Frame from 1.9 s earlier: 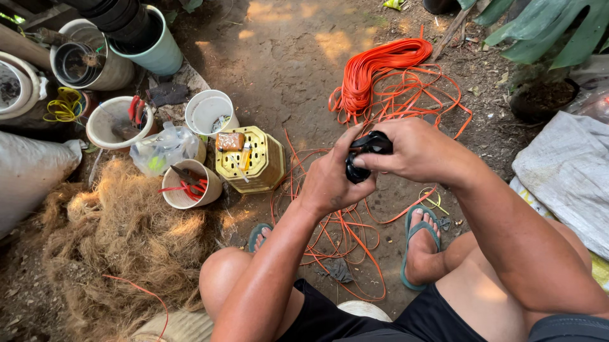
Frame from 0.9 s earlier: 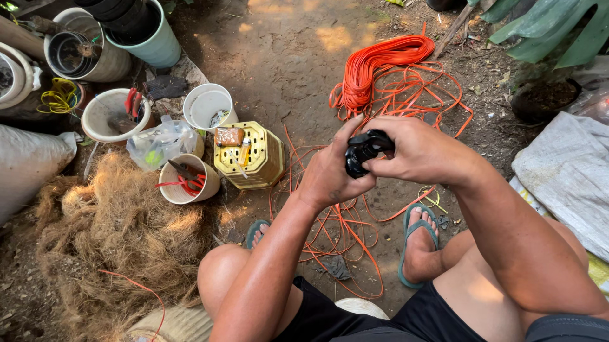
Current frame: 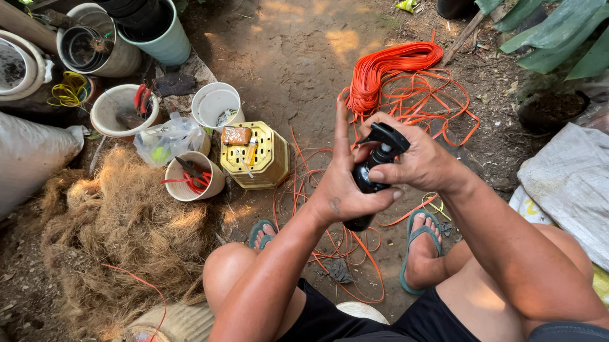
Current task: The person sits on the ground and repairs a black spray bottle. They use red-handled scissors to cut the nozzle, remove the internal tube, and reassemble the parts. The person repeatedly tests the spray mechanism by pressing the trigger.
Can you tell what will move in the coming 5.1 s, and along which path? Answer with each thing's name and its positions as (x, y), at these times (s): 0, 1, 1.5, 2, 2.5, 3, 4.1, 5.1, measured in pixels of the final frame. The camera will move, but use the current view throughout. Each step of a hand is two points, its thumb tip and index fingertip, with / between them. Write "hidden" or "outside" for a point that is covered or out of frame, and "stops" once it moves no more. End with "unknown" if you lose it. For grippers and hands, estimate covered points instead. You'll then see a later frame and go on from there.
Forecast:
black spray bottle: (370, 179) (381, 172) (365, 144) (368, 140) (378, 158) (368, 162) (374, 165) (364, 138)
left hand: (394, 192)/(335, 105) (395, 200)/(391, 176) (384, 166)/(382, 126) (391, 165)/(380, 111) (333, 147)/(338, 95) (326, 155)/(352, 121) (367, 179)/(346, 113) (368, 165)/(354, 110)
right hand: (373, 176)/(363, 142) (373, 156)/(357, 156) (355, 122)/(373, 87) (351, 122)/(360, 115) (357, 132)/(360, 115) (343, 149)/(348, 133) (345, 131)/(370, 108) (358, 124)/(371, 110)

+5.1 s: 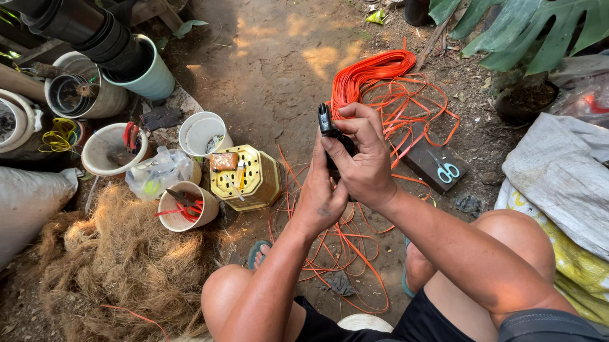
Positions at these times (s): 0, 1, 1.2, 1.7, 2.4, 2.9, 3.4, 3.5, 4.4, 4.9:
black spray bottle: (336, 152) (341, 152) (344, 157) (347, 155) (345, 156) (354, 166) (353, 176) (354, 177) (356, 188) (413, 136)
left hand: (344, 176)/(324, 126) (357, 175)/(314, 139) (361, 177)/(317, 140) (365, 176)/(316, 136) (362, 176)/(313, 135) (354, 190)/(321, 128) (324, 182)/(333, 138) (324, 183)/(334, 138) (327, 177)/(334, 137) (298, 165)/(292, 128)
right hand: (327, 140)/(337, 126) (329, 139)/(332, 111) (332, 132)/(335, 129) (335, 139)/(339, 129) (335, 140)/(340, 109) (333, 151)/(349, 104) (329, 165)/(342, 126) (328, 162)/(346, 120) (330, 162)/(340, 127) (407, 107)/(432, 61)

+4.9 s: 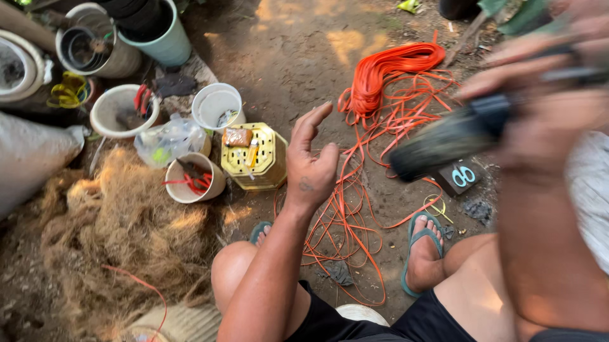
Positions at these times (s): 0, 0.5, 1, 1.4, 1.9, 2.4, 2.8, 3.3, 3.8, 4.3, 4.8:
black spray bottle: (466, 130) (475, 151) (461, 131) (398, 156) (363, 166) (365, 167) (368, 158) (366, 150) (370, 153) (364, 150) (364, 146)
left hand: (329, 145)/(329, 105) (330, 141)/(330, 106) (336, 147)/(336, 114) (401, 193)/(371, 115) (381, 167)/(361, 105) (385, 175)/(366, 113) (388, 165)/(355, 101) (385, 157)/(356, 123) (388, 164)/(348, 108) (386, 161)/(358, 113) (380, 158)/(356, 113)
right hand: (469, 96)/(505, 49) (449, 109)/(460, 97) (460, 96)/(489, 79) (395, 118)/(422, 91) (381, 131)/(378, 114) (383, 130)/(386, 120) (388, 132)/(389, 120) (375, 145)/(378, 123) (373, 146)/(367, 126) (370, 151)/(378, 119) (366, 150)/(372, 126)

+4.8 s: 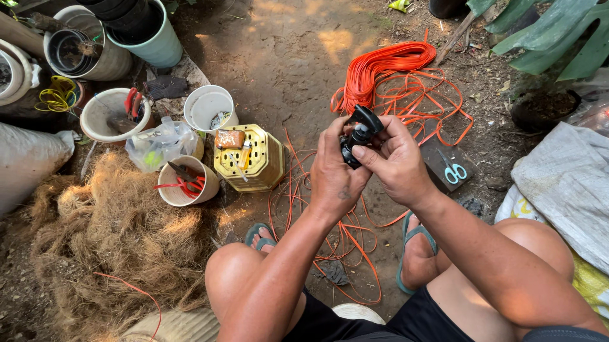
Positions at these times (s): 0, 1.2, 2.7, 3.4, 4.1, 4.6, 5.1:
black spray bottle: (354, 147) (362, 155) (350, 153) (362, 165) (369, 154) (360, 170) (363, 171)
left hand: (371, 159)/(345, 115) (381, 162)/(339, 111) (372, 161)/(335, 113) (379, 180)/(324, 126) (380, 175)/(340, 113) (331, 155)/(346, 122) (329, 158)/(348, 125)
right hand: (356, 151)/(361, 128) (361, 135)/(359, 128) (359, 141)/(355, 125) (351, 144)/(348, 125) (364, 130)/(360, 111) (342, 152)/(347, 145) (343, 153)/(347, 127)

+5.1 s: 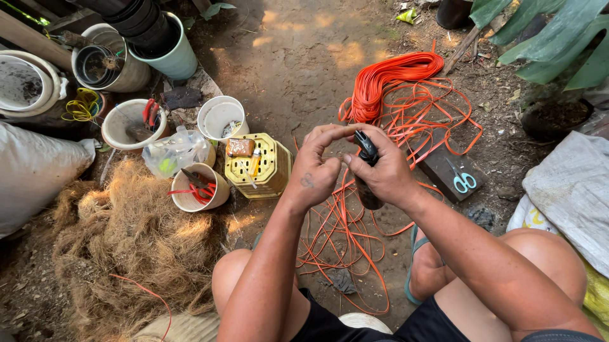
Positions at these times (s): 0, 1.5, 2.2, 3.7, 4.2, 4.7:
black spray bottle: (367, 176) (366, 189) (368, 188) (373, 193) (361, 161) (344, 165)
left hand: (334, 163)/(352, 131) (333, 164)/(352, 136) (343, 165)/(353, 135) (340, 141)/(342, 126) (372, 179)/(347, 127) (342, 154)/(338, 132)
right hand: (347, 158)/(351, 133) (347, 166)/(346, 152) (345, 161)/(349, 156) (353, 172)/(361, 124) (361, 142)/(372, 105) (334, 198)/(331, 152)

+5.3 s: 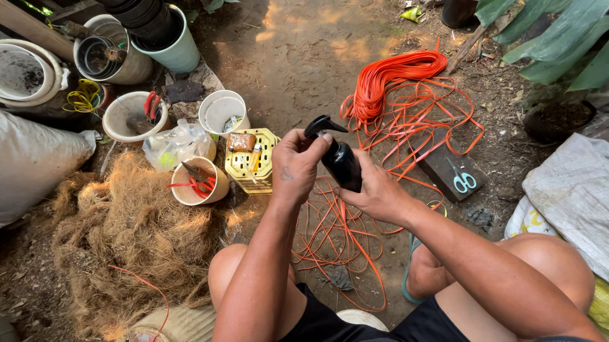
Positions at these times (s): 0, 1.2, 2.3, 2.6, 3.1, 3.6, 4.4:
black spray bottle: (341, 161) (344, 176) (367, 170) (372, 184) (381, 181) (376, 186) (378, 190)
left hand: (327, 136)/(323, 138) (369, 158)/(353, 128) (338, 138)/(327, 110) (339, 139)/(329, 114) (341, 140)/(337, 124) (351, 143)/(352, 124) (332, 140)/(361, 135)
right hand: (337, 192)/(347, 149) (337, 197)/(342, 155) (367, 163)/(350, 151) (376, 173)/(352, 136) (378, 161)/(369, 134) (361, 162)/(358, 156) (360, 171)/(353, 160)

